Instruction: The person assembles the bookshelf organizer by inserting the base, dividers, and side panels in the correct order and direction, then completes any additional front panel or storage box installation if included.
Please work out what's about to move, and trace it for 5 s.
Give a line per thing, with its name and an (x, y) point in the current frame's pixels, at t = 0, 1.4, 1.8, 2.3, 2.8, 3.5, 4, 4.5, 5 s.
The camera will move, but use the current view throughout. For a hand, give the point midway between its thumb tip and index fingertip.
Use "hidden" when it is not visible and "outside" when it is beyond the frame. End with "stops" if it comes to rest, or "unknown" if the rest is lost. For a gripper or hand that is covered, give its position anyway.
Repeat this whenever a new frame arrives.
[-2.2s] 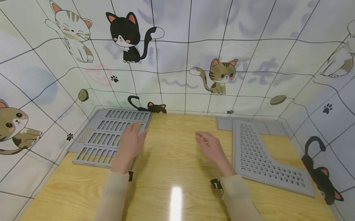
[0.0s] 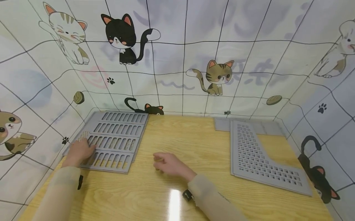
gray slotted base panel: (110, 140) (112, 134) (126, 137) (145, 142) (165, 143) (172, 145) (172, 147) (174, 151) (175, 153)
left hand: (90, 145) (79, 132) (96, 134) (117, 139) (138, 141) (152, 152) (155, 160) (154, 157) (153, 150)
right hand: (155, 160) (166, 155) (174, 152) (183, 150) (195, 148) (200, 147) (202, 149) (205, 153) (208, 153)

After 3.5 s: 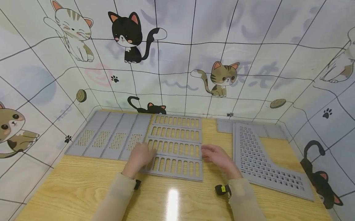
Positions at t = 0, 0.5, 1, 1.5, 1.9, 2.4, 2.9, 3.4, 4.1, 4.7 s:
gray slotted base panel: (174, 145) (175, 147) (176, 152) stops
gray L-shaped perforated divider: (258, 160) (258, 160) (258, 160) (258, 160) (258, 160) (258, 160) (257, 160) (258, 159) (259, 148) (240, 126)
left hand: (154, 152) (158, 160) (157, 157) (155, 150) (155, 150) (155, 148) (157, 145) (157, 148) (157, 151) (158, 157)
right hand: (203, 148) (205, 150) (208, 154) (211, 154) (222, 145) (260, 148) (266, 160) (269, 160) (269, 148) (249, 128)

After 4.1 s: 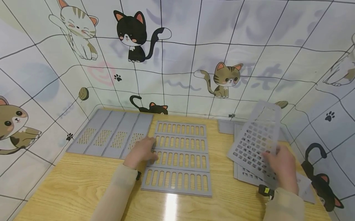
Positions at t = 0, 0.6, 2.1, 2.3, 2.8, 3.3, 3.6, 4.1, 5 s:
gray L-shaped perforated divider: (261, 149) (243, 127) (227, 118) (227, 119) (228, 119) (226, 119) stops
right hand: (271, 150) (251, 129) (235, 117) (235, 116) (236, 116) (234, 117) (232, 117) (241, 122) (260, 121)

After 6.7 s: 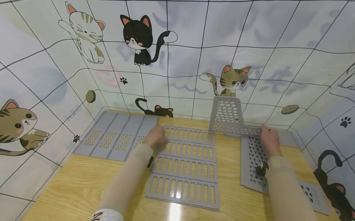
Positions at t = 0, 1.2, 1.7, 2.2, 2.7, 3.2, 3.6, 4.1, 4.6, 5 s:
gray slotted base panel: (186, 160) (187, 162) (192, 164) (194, 165) (194, 164) (201, 166) (199, 166) (198, 166) (193, 164) (190, 162)
gray L-shaped perforated divider: (231, 123) (234, 120) (222, 118) (215, 118) (210, 118) (201, 117) (198, 117) (194, 117) (189, 116) (187, 114)
left hand: (169, 140) (168, 132) (173, 133) (174, 133) (177, 133) (183, 134) (182, 135) (182, 136) (174, 132) (173, 127)
right hand: (269, 128) (268, 129) (258, 129) (250, 128) (246, 127) (239, 124) (237, 125) (232, 125) (225, 124) (222, 122)

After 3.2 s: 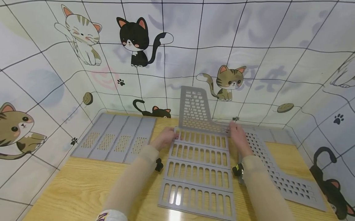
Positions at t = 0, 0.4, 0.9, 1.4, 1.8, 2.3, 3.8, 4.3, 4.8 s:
gray slotted base panel: (199, 166) (197, 166) (197, 165) (191, 164) (189, 162) stops
gray L-shaped perforated divider: (198, 117) (196, 117) (192, 117) (186, 116) (184, 114) stops
gray L-shaped perforated divider: (266, 168) (266, 168) (266, 168) (266, 168) (266, 168) (266, 168) (265, 168) (264, 163) (255, 144)
left hand: (181, 135) (180, 135) (180, 136) (172, 133) (171, 128) (166, 133) (165, 138) stops
right hand: (236, 124) (234, 125) (229, 124) (222, 123) (219, 122) (238, 127) (273, 169) (273, 158) (267, 143)

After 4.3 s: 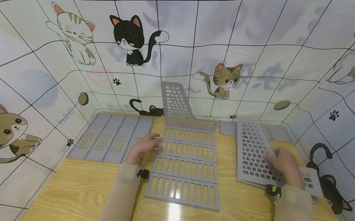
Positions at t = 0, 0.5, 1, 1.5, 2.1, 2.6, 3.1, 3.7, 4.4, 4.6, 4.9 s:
gray L-shaped perforated divider: (261, 161) (252, 142) (241, 135) (238, 136) (236, 134) (236, 134) (235, 135) (233, 135) (232, 133) stops
right hand: (270, 155) (264, 141) (253, 135) (250, 136) (248, 134) (271, 138) (278, 138) (276, 139) (275, 139) (275, 140) (272, 140)

